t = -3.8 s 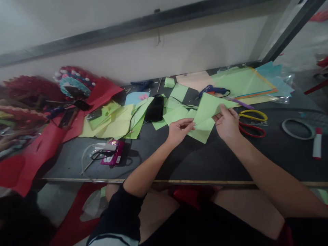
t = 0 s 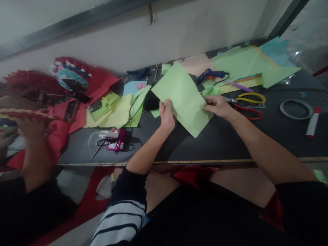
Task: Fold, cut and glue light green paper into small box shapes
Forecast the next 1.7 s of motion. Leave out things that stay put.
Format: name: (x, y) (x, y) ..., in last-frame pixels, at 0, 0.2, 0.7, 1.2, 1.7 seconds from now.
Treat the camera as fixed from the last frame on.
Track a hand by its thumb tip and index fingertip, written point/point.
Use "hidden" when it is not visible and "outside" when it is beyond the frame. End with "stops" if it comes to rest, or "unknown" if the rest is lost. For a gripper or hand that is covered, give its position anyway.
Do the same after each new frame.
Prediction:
creased light green paper sheet: (182, 99) (189, 103) (190, 104) (193, 105) (197, 112)
left hand: (168, 97)/(166, 96) (171, 99)/(167, 95) (166, 99)/(164, 97) (181, 99)/(163, 93) (202, 98)/(191, 98)
right hand: (200, 109)/(198, 104) (198, 101)/(201, 101) (207, 91)/(203, 100) (199, 100)/(203, 101) (199, 97)/(203, 100)

